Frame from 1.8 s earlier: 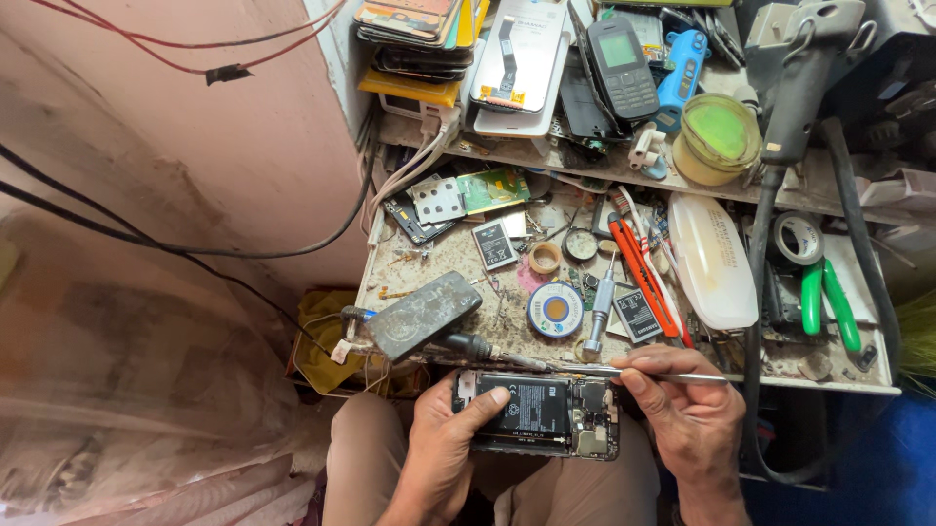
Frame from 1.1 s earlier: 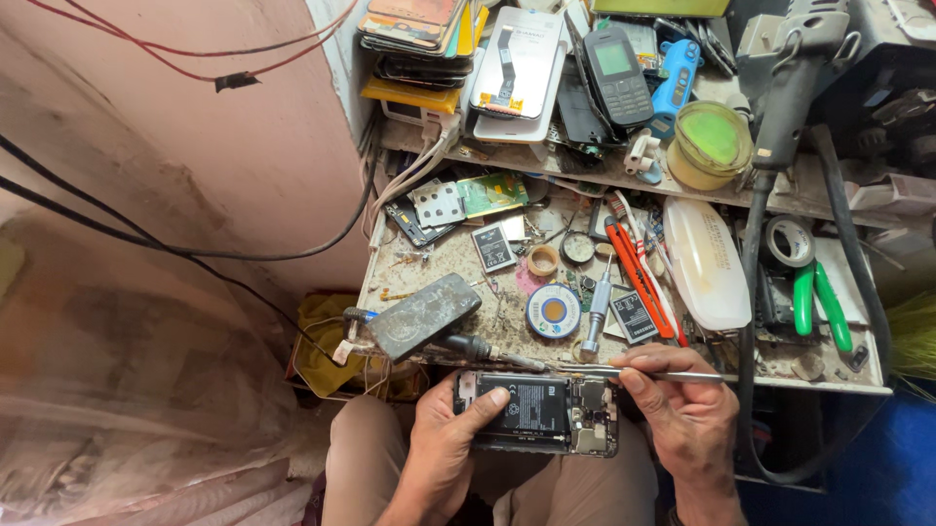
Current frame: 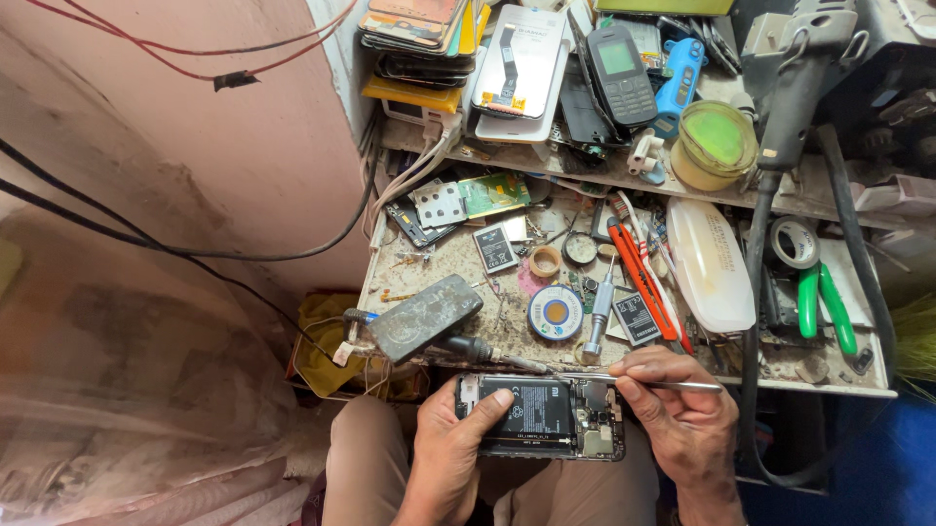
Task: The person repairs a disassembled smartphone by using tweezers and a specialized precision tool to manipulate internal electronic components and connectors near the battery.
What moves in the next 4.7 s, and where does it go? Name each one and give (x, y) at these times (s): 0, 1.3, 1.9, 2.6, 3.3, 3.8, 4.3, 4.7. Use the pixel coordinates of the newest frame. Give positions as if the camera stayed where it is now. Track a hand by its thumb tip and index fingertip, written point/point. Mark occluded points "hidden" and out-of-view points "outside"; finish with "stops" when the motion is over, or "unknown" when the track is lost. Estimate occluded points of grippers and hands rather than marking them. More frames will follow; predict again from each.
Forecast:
disassembled smartphone with exposed battery: (540, 416) (541, 418) (540, 418) (539, 416) (539, 416) (538, 417) (537, 418) (544, 460)
metal tweezers: (639, 381) (636, 384) (639, 383) (639, 382) (640, 381) (640, 381) (638, 383) (699, 397)
left hand: (504, 396)/(507, 383) (503, 395)/(506, 382) (502, 395)/(507, 381) (502, 393)/(505, 380) (503, 393)/(505, 379) (503, 395)/(506, 378) (502, 395)/(506, 376) (506, 437)/(508, 424)
right hand: (628, 386)/(638, 371) (625, 391)/(632, 375) (625, 387)/(633, 373) (626, 386)/(634, 372) (626, 387)/(635, 372) (625, 387)/(634, 372) (625, 388)/(635, 373) (706, 386)/(687, 373)

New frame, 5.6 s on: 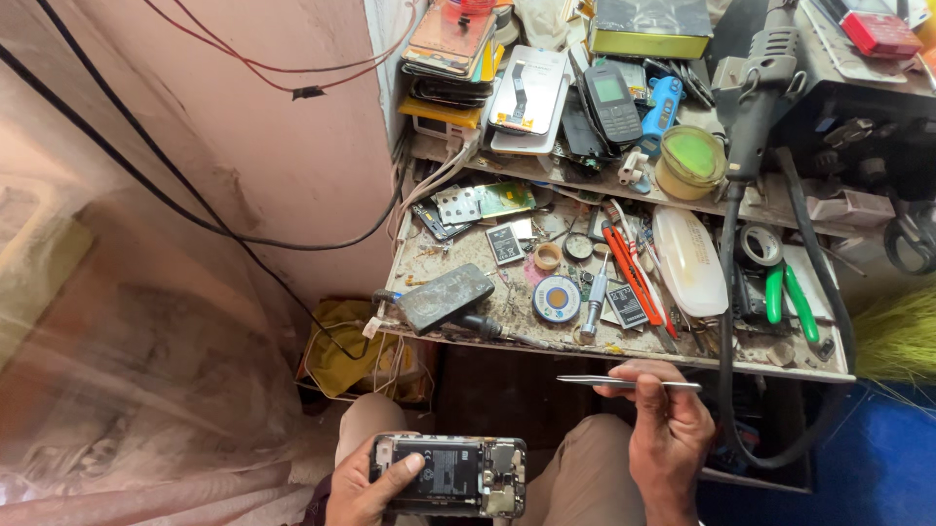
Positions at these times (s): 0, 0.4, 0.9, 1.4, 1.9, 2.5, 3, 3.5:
disassembled smartphone with exposed battery: (448, 475) (469, 489) (475, 520) (502, 481) (717, 396) (712, 308) stops
metal tweezers: (629, 381) (634, 428) (551, 479) hidden hidden (752, 403) (759, 408) hidden
left hand: (414, 456)/(419, 444) (429, 469)/(431, 451) (445, 498)/(446, 480) (465, 468)/(464, 438) (447, 242)/(432, 200) (461, 250)/(449, 199) (454, 225)/(447, 206) (470, 241)/(452, 202)
right hand: (647, 378)/(627, 368) (631, 414)/(602, 418) (513, 495)/(510, 483) (574, 487)/(558, 459) (732, 405)/(715, 397) (773, 350)/(738, 357) (782, 360)/(736, 371) (787, 380)/(746, 366)

